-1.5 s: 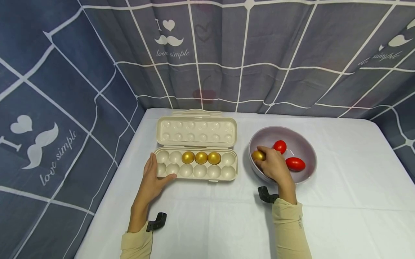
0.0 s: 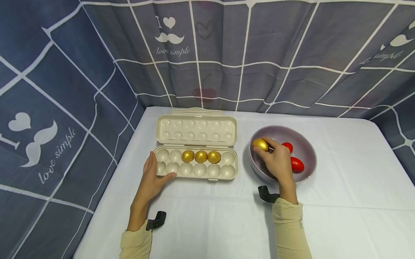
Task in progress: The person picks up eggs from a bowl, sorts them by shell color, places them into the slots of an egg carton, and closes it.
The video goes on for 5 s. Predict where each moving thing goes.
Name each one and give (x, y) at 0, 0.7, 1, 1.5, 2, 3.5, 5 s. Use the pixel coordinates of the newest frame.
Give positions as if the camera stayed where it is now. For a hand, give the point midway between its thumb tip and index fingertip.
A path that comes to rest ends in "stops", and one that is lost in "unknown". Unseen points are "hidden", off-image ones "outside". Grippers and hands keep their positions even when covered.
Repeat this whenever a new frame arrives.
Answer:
gold egg: (260, 145) (254, 144) (242, 145) (233, 149) (228, 152) (226, 156) (228, 158)
right hand: (258, 143) (251, 143) (239, 146) (230, 148) (225, 152) (223, 157) (228, 150)

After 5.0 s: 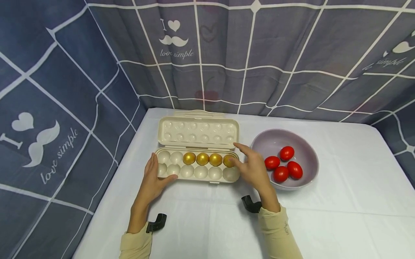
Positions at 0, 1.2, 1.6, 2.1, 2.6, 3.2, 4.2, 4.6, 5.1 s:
red egg: (272, 163) (272, 163) (272, 163) (267, 166) (264, 165) (264, 161) (265, 147) (256, 147) (233, 152)
right hand: (230, 153) (269, 152) (271, 155) (265, 161) (261, 163) (262, 160) (263, 147) (254, 146) (230, 153)

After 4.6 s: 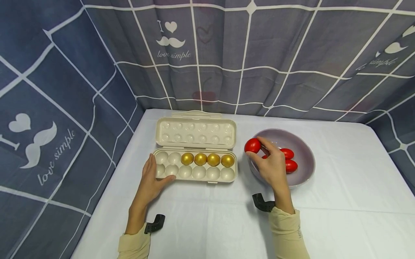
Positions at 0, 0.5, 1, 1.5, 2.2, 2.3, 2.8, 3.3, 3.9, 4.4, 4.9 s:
red egg: (253, 146) (231, 152) (215, 158) (204, 165) (194, 170) (194, 170) (188, 170) (186, 170) stops
right hand: (252, 146) (227, 153) (211, 159) (200, 167) (189, 172) (189, 172) (183, 172) (180, 172) stops

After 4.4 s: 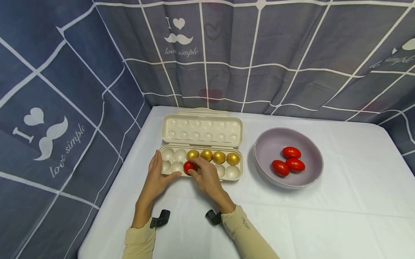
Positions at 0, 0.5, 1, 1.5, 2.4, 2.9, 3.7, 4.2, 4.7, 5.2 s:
right hand: (186, 167) (185, 168) (186, 168) (195, 161) (230, 151) (255, 151) (274, 155) (279, 160) (275, 163) (275, 162)

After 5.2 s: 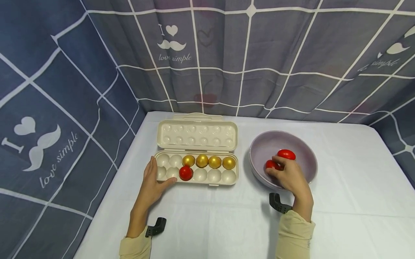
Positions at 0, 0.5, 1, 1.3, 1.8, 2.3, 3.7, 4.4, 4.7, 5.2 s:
red egg: (272, 167) (270, 168) (269, 168) (269, 167) (271, 160) (272, 153) (210, 157) (203, 164) (201, 167) (199, 171)
right hand: (270, 165) (268, 167) (268, 169) (268, 169) (270, 159) (270, 153) (207, 160) (199, 167) (199, 169) (197, 174)

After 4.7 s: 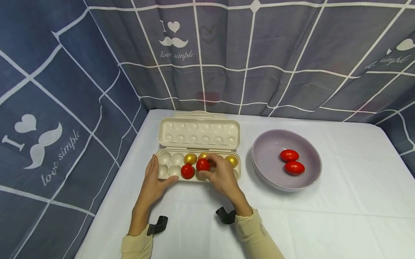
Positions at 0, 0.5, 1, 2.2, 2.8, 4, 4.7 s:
right hand: (201, 168) (198, 172) (198, 173) (199, 171) (214, 160) (278, 148) (288, 149)

